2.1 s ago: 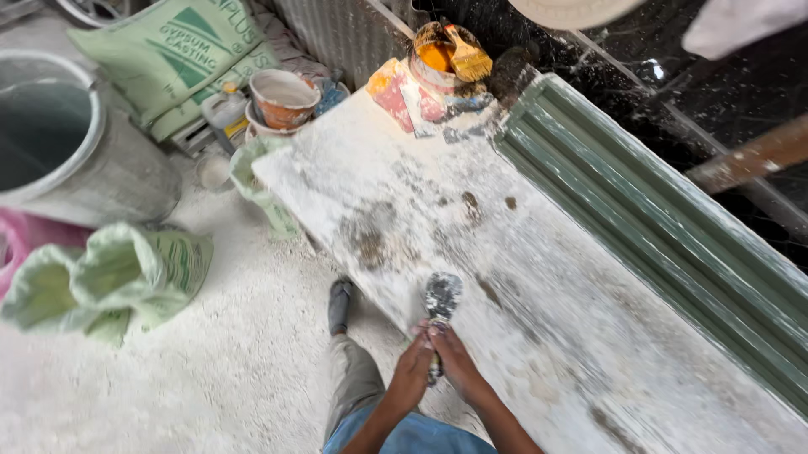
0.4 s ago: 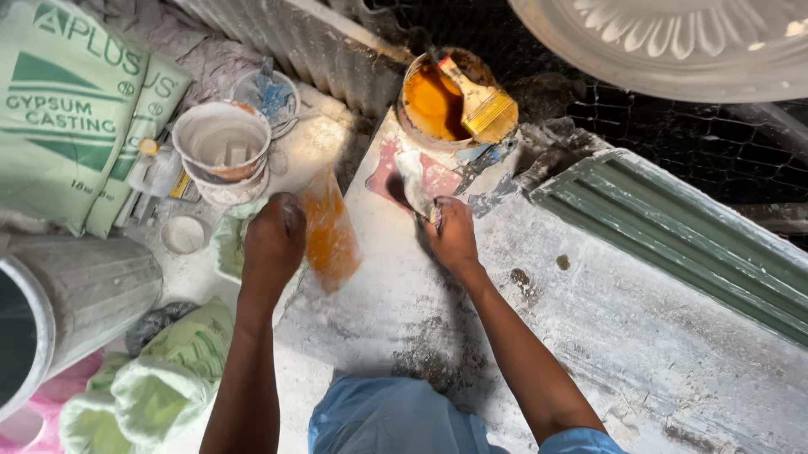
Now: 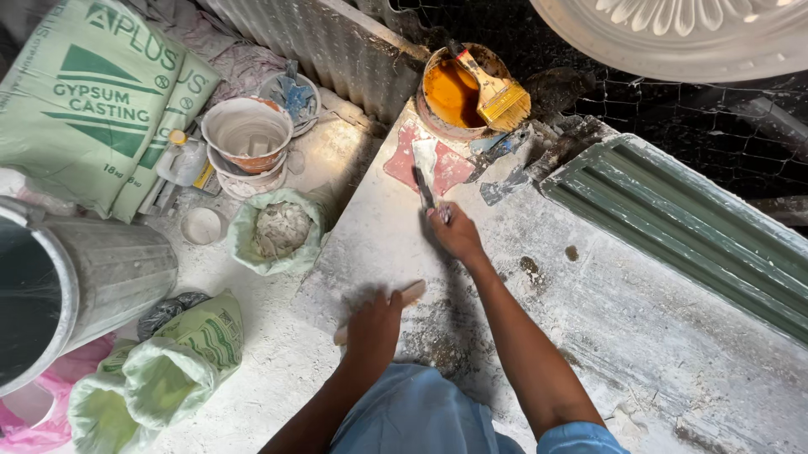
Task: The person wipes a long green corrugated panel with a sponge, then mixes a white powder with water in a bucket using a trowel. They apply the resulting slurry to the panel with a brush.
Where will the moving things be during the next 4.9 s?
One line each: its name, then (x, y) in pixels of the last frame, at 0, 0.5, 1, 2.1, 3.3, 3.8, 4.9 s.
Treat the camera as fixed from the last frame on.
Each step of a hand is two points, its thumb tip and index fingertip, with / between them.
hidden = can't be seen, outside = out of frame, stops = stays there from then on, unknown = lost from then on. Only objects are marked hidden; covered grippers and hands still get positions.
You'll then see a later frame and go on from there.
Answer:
flat orange plastic scraper: (385, 309) (390, 280) (307, 243) (438, 259) (668, 326) (496, 327) (606, 419)
left hand: (390, 309)/(392, 291) (389, 281)/(387, 275) (302, 233)/(289, 206) (441, 275)/(437, 255) (662, 330)/(657, 324) (478, 326)/(468, 316) (604, 431)/(598, 426)
right hand: (433, 216)/(441, 213) (477, 235)/(482, 214) (524, 300)/(524, 288) (536, 335)/(533, 327) (681, 435)/(671, 420) (653, 444)/(645, 429) outside

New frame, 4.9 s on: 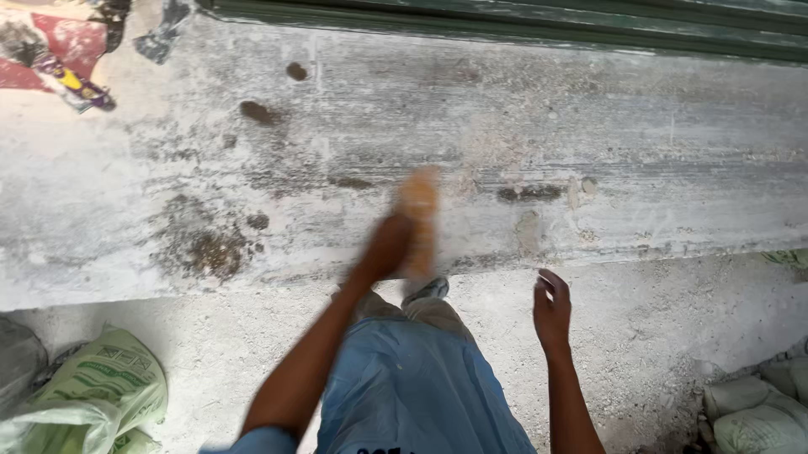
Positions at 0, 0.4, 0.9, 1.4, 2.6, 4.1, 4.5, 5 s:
flat orange plastic scraper: (419, 221) (409, 219) (425, 234) (618, 218) (477, 87) (716, 138) (548, 214) (695, 207)
left hand: (423, 232)/(419, 232) (405, 214)/(399, 206) (445, 235)/(419, 209) (601, 224)/(583, 204) (500, 91)/(483, 75) (705, 153)/(695, 149) (559, 226)/(541, 221) (691, 220)/(690, 201)
right hand: (538, 285)/(544, 272) (599, 291)/(598, 280) (642, 242)/(644, 224) (652, 227)/(657, 207) (611, 183)/(623, 167) (727, 186)/(724, 168) outside/(807, 269) (772, 268)/(742, 268)

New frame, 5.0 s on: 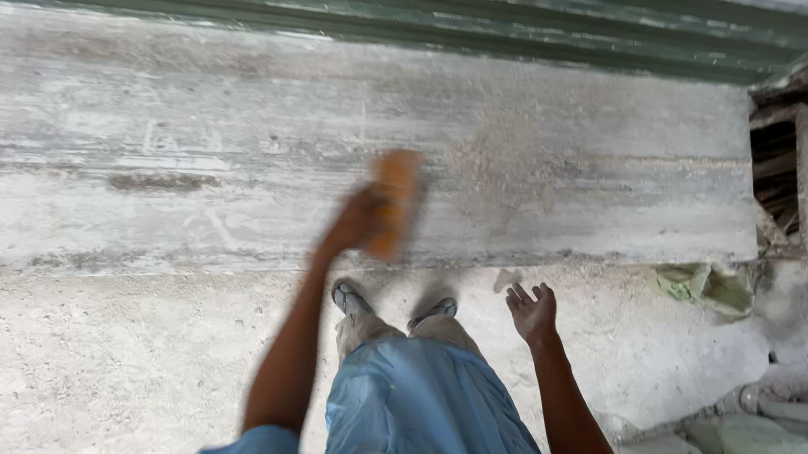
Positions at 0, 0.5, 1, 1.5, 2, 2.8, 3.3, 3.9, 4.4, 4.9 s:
flat orange plastic scraper: (393, 204) (387, 210) (453, 219) (386, 182) (537, 194) (514, 151) (546, 117) (495, 113) (606, 127) (611, 173)
left hand: (388, 219)/(389, 198) (388, 240)/(382, 231) (468, 238)/(455, 230) (390, 202)/(386, 200) (535, 203)/(529, 198) (509, 155)/(503, 148) (544, 127)/(532, 120) (515, 109)/(500, 110) (608, 120)/(603, 112) (603, 175)/(597, 185)
right hand: (543, 283)/(531, 285) (564, 286)/(538, 282) (595, 270)/(568, 275) (633, 263)/(607, 265) (575, 218)/(583, 202) (585, 204)/(600, 188) (605, 201)/(619, 188) (720, 221)/(721, 218) (713, 199)/(714, 190) (703, 206)/(690, 198)

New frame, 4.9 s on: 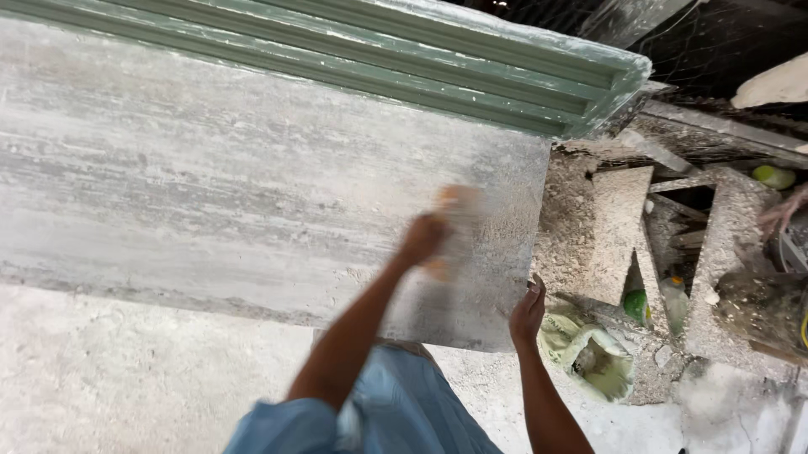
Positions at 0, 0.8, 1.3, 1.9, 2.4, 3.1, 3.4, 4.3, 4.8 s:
flat orange plastic scraper: (449, 230) (415, 286) (311, 262) (473, 276) (539, 251) (584, 233) (414, 162) (428, 297) (378, 381)
left hand: (439, 230)/(433, 240) (407, 286)/(406, 289) (321, 288)/(315, 284) (466, 280)/(463, 281) (532, 272)/(521, 264) (567, 252)/(561, 248) (455, 164)/(439, 154) (418, 296)/(423, 288) (362, 407)/(361, 388)
right hand: (536, 288)/(536, 275) (540, 349)/(527, 337) (548, 355)/(532, 346) (583, 305)/(568, 301) (561, 281)/(543, 275) (602, 259)/(590, 253) (626, 278)/(615, 273) (509, 273)/(498, 276) (381, 309)/(377, 314)

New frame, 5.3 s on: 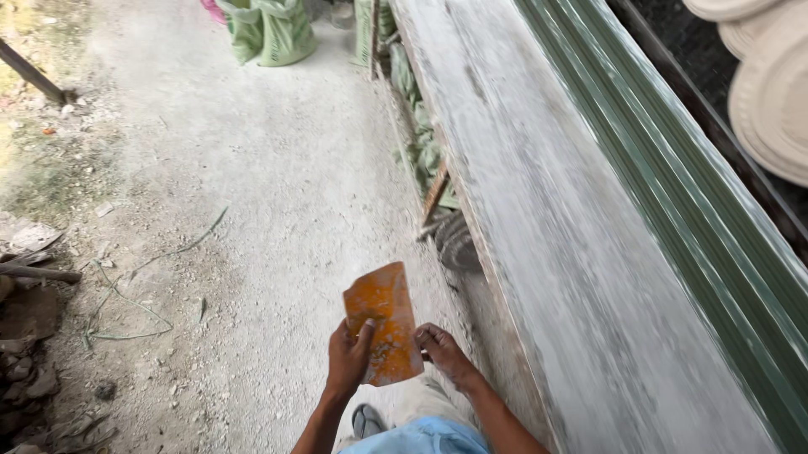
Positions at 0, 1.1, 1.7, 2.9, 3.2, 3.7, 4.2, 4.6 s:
flat orange plastic scraper: (383, 324) (348, 37) outside outside outside outside outside outside
long green corrugated panel: (682, 202) (682, 202) (682, 202) (682, 202) (682, 202) (682, 202) (682, 202) outside
left hand: (371, 321)/(375, 318) (339, 36)/(339, 45) outside outside outside outside outside outside
right hand: (421, 330)/(415, 340) (417, 47)/(414, 58) outside outside outside outside outside outside

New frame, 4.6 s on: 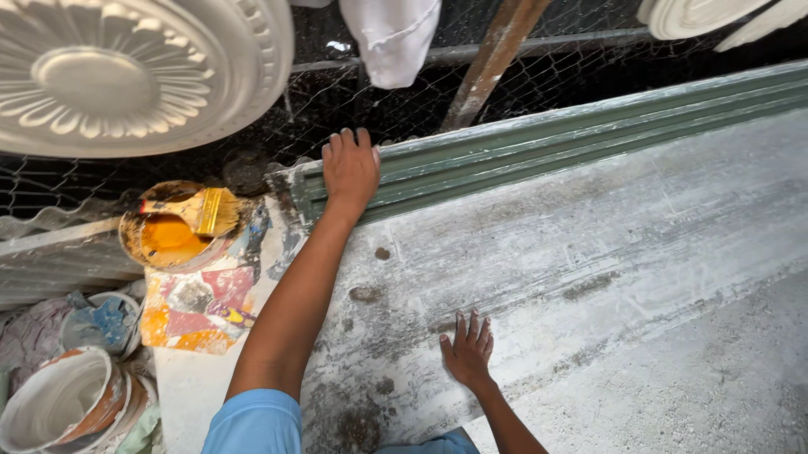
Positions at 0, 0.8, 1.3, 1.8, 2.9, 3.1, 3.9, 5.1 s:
long green corrugated panel: (555, 141) (575, 188) (591, 243) (638, 324) (622, 366) (593, 368) (607, 345) (621, 335)
left hand: (374, 149)/(358, 130) (400, 231)/(399, 214) (425, 330)/(428, 310) (426, 396)/(428, 366) (479, 405)/(453, 381) (473, 409)/(447, 384) (426, 370)/(412, 350) (494, 359)/(481, 338)
right hand: (442, 336)/(461, 312) (554, 312)/(543, 306) (662, 255)/(641, 252) (715, 326)/(696, 328) (690, 371)/(699, 388) (649, 390)/(636, 405) (634, 394)/(622, 408) (670, 365)/(665, 386)

